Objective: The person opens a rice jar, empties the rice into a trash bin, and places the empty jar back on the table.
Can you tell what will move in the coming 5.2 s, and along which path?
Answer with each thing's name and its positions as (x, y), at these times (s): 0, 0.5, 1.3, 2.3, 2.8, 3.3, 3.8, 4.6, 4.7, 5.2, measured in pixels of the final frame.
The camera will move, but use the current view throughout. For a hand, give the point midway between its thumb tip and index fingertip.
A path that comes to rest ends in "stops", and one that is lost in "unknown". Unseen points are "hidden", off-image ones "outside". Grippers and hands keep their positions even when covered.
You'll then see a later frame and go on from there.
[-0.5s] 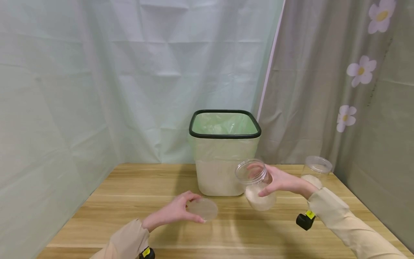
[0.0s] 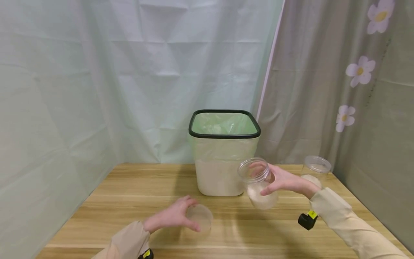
clear plastic rice jar: (259, 183) (260, 182) (264, 178) (266, 175) (268, 171) (269, 166) (270, 162) (276, 157) stops
left hand: (192, 216) (191, 219) (190, 226) (193, 216) (195, 202) (195, 187) (196, 175) (195, 156) (195, 154) (190, 138)
right hand: (249, 180) (251, 179) (254, 175) (257, 171) (260, 168) (260, 163) (262, 159) (268, 155) stops

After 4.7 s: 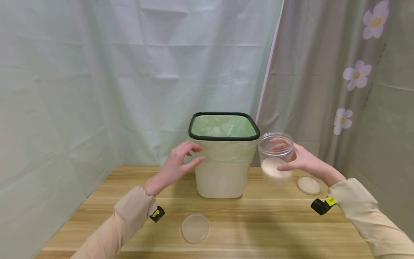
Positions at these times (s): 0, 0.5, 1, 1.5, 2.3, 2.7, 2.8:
clear plastic rice jar: (276, 158) (277, 156) (278, 154) (280, 151) (281, 147) (280, 142) (279, 140)
left hand: (195, 156) (190, 140) (192, 129) (196, 131) (189, 134) stops
right hand: (269, 156) (269, 153) (270, 151) (272, 147) (272, 143) (271, 138) (270, 136)

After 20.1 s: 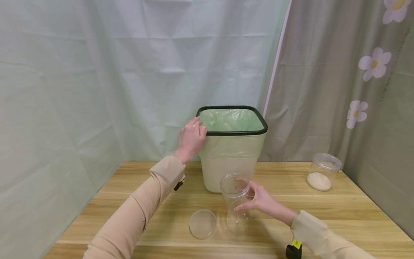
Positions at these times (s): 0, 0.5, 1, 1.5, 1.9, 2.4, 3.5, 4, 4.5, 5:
right hand: (230, 193) (230, 196) (231, 197) (234, 197) (235, 201) (235, 203) (257, 188) (275, 174) (291, 165) (313, 161)

